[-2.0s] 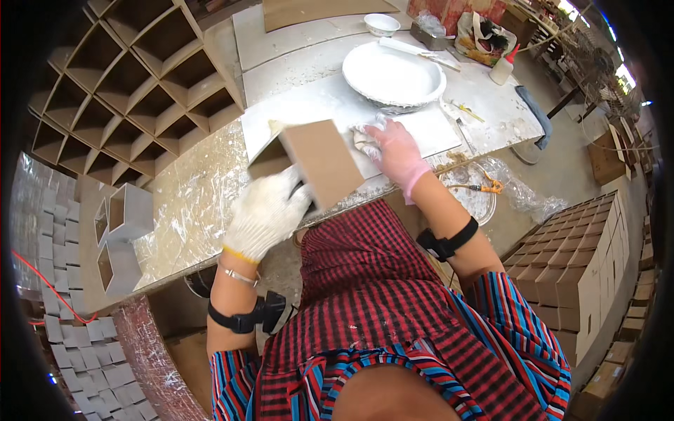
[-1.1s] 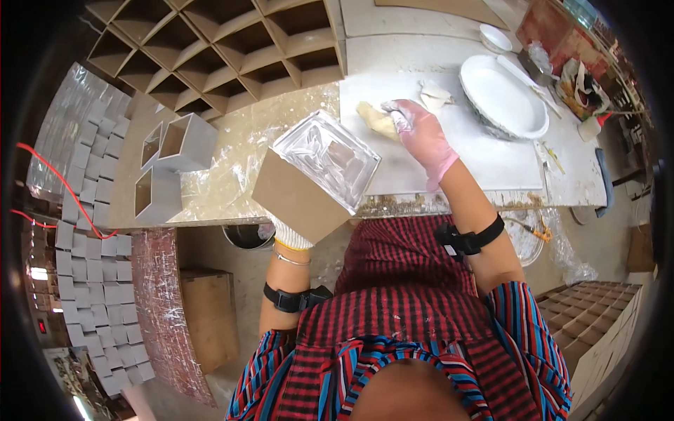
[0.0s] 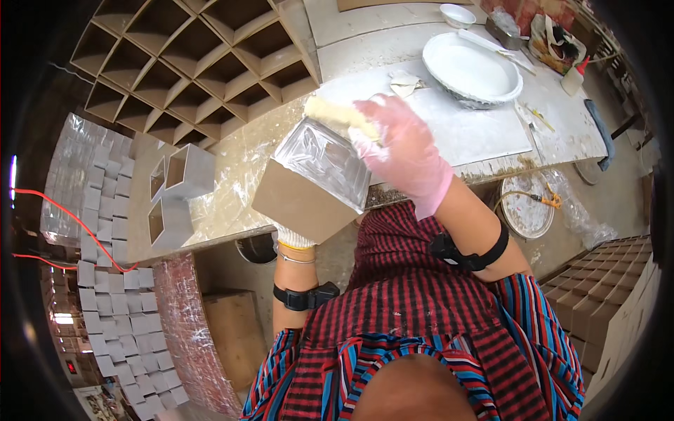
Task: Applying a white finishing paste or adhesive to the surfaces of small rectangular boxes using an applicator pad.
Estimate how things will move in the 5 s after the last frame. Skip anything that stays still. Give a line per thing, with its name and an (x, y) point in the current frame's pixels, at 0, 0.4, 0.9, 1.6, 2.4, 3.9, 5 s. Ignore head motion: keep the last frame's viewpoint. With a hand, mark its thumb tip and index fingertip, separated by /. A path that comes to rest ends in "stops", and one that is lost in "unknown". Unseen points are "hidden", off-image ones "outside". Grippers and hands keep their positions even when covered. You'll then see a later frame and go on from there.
small brown open-ended box: hidden hidden hidden (323, 179) (302, 173) (324, 192) (315, 185)
pale yellow applicator pad: (337, 115) (313, 186) (333, 178) (329, 241) (353, 205) (334, 188) (361, 222)
right hand: (360, 145)/(351, 112) (333, 200)/(303, 171) (345, 183)/(319, 165) (369, 225)/(331, 209) (383, 188)/(354, 175) (373, 175)/(346, 158) (388, 203)/(360, 210)

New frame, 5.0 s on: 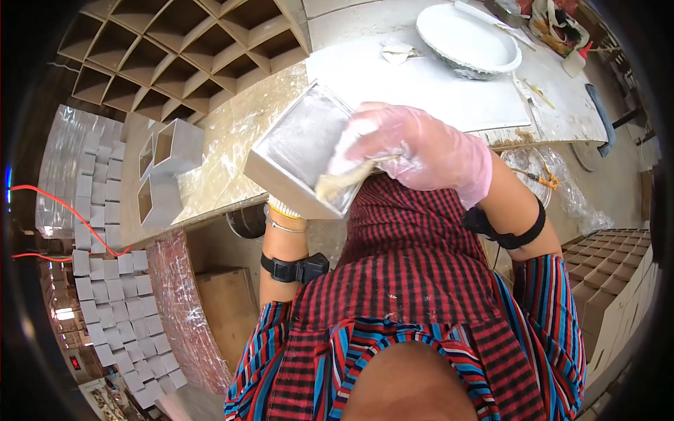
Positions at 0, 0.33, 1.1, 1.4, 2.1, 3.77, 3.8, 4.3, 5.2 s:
small brown open-ended box: (303, 153) (313, 152) (327, 117) (340, 105) (350, 107) (360, 123) (360, 123) (364, 109) (340, 107)
pale yellow applicator pad: (342, 179) (361, 132) (421, 98) (425, 75) (366, 92) (374, 101) (374, 103) (407, 70) (375, 75)
left hand: (312, 150)/(312, 123) (303, 145)/(311, 117) (313, 128)/(310, 104) (353, 107)/(352, 83) (344, 101)/(357, 90) (337, 109)/(356, 98) (337, 109)/(356, 99) (335, 108)/(355, 97) (392, 103)/(384, 70)
right hand: (378, 166)/(346, 172) (387, 143)/(367, 141) (441, 95)/(422, 72) (439, 53)/(419, 41) (385, 113)/(363, 77) (403, 101)/(368, 69) (406, 103)/(369, 72) (420, 71)/(401, 54) (371, 95)/(379, 59)

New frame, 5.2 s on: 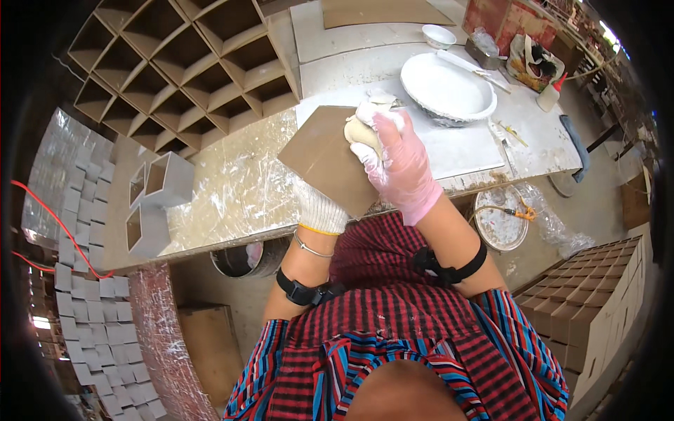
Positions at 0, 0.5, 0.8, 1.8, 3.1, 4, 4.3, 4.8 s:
small brown open-ended box: (329, 159) (318, 150) (330, 153) (310, 151) (321, 130) (351, 159) (354, 168) (345, 165)
pale yellow applicator pad: (362, 131) (330, 129) (374, 108) (454, 95) (358, 170) (384, 105) (373, 117) (340, 189)
left hand: (376, 156)/(370, 125) (364, 152)/(345, 119) (354, 153)/(339, 121) (327, 171)/(312, 143) (296, 129)/(316, 112) (316, 149)/(341, 140) (323, 156)/(342, 147) (340, 170)/(344, 152)
right hand: (357, 149)/(367, 116) (329, 140)/(332, 130) (376, 100)/(378, 87) (458, 99)/(454, 83) (365, 175)/(349, 154) (375, 127)/(370, 105) (375, 126)/(360, 107) (349, 195)/(328, 188)

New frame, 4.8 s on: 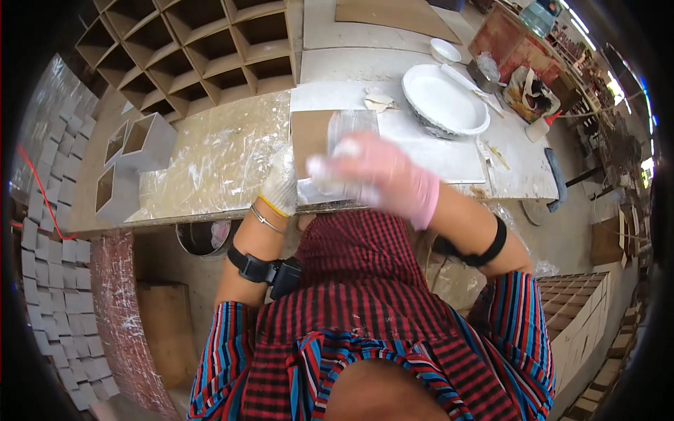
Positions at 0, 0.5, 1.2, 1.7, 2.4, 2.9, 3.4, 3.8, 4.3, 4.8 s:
small brown open-ended box: (333, 154) (345, 176) (344, 176) (340, 179) (318, 161) (316, 141) (318, 162) (320, 169) (322, 167) (315, 166)
pale yellow applicator pad: (332, 174) (319, 138) (327, 115) (315, 147) (319, 174) (315, 185) (298, 163) (320, 145) (365, 139) (379, 134)
left hand: (328, 158)/(334, 141) (310, 150)/(329, 145) (311, 153)/(328, 151) (311, 160)/(327, 151) (288, 121)/(324, 117) (264, 119)/(300, 112) (267, 127)/(301, 115) (264, 129)/(309, 123) (279, 135)/(308, 123) (265, 132)/(301, 126)
right hand: (339, 182)/(321, 170) (329, 143)/(307, 127) (331, 125)/(318, 102) (321, 157)/(313, 130) (327, 178)/(314, 159) (319, 196)/(302, 179) (314, 172)/(294, 169) (337, 150)/(314, 139) (358, 148)/(354, 136) (381, 139)/(375, 124)

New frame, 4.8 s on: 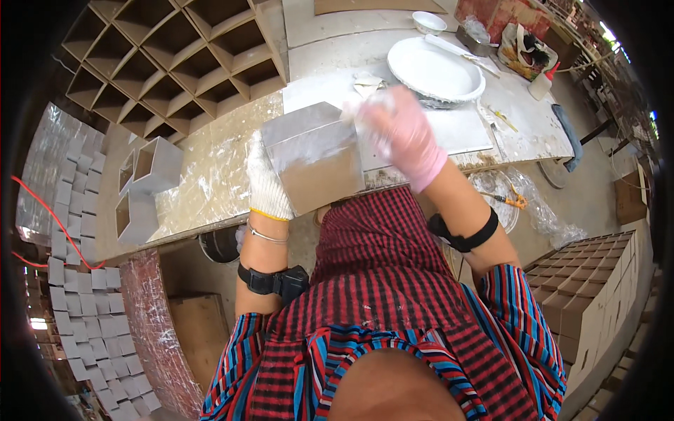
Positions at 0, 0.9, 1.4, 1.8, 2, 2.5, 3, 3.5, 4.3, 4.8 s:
small brown open-ended box: (313, 158) (324, 159) (328, 163) (343, 168) (323, 161) (321, 169) (318, 157) (322, 148) (300, 131) (298, 132)
pale yellow applicator pad: (363, 116) (348, 102) (333, 147) (325, 86) (345, 128) (346, 97) (347, 115) (364, 113) (326, 164) (359, 119)
left hand: (258, 135)/(293, 123) (265, 147)/(298, 131) (281, 141)/(312, 131) (292, 144)/(314, 140) (277, 149)/(298, 136) (285, 156)/(303, 142) (284, 148)/(303, 135) (279, 137)/(305, 121) (264, 129)/(285, 109) (262, 133)/(287, 109)
right hand: (368, 120)/(356, 107) (345, 120)/(331, 92) (337, 162)/(316, 133) (330, 101)/(313, 84) (346, 142)/(332, 114) (347, 98)/(334, 90) (344, 120)/(328, 110) (353, 129)/(351, 95) (331, 163)/(315, 152) (348, 127)/(346, 109)

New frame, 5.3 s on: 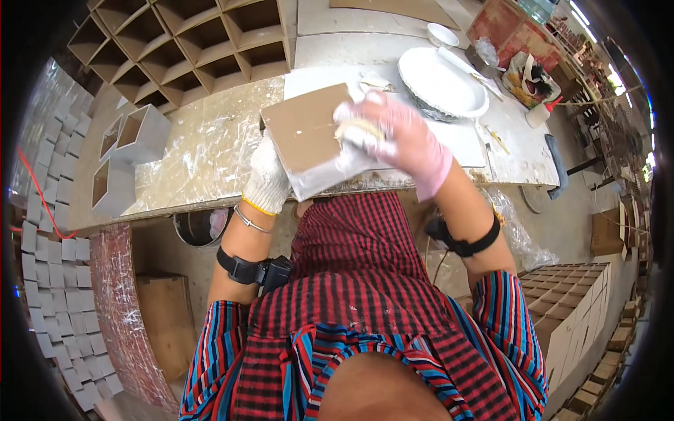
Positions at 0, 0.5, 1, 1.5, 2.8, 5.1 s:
small brown open-ended box: (312, 137) (323, 153) (319, 150) (324, 150) (298, 146) (342, 156)
pale yellow applicator pad: (358, 129) (355, 92) (348, 128) (329, 143) (441, 82) (321, 83)
right hand: (355, 139)/(348, 114) (349, 108)/(346, 86) (360, 139)/(344, 104) (334, 153)/(335, 127) (445, 89)/(444, 73) (324, 106)/(310, 78)

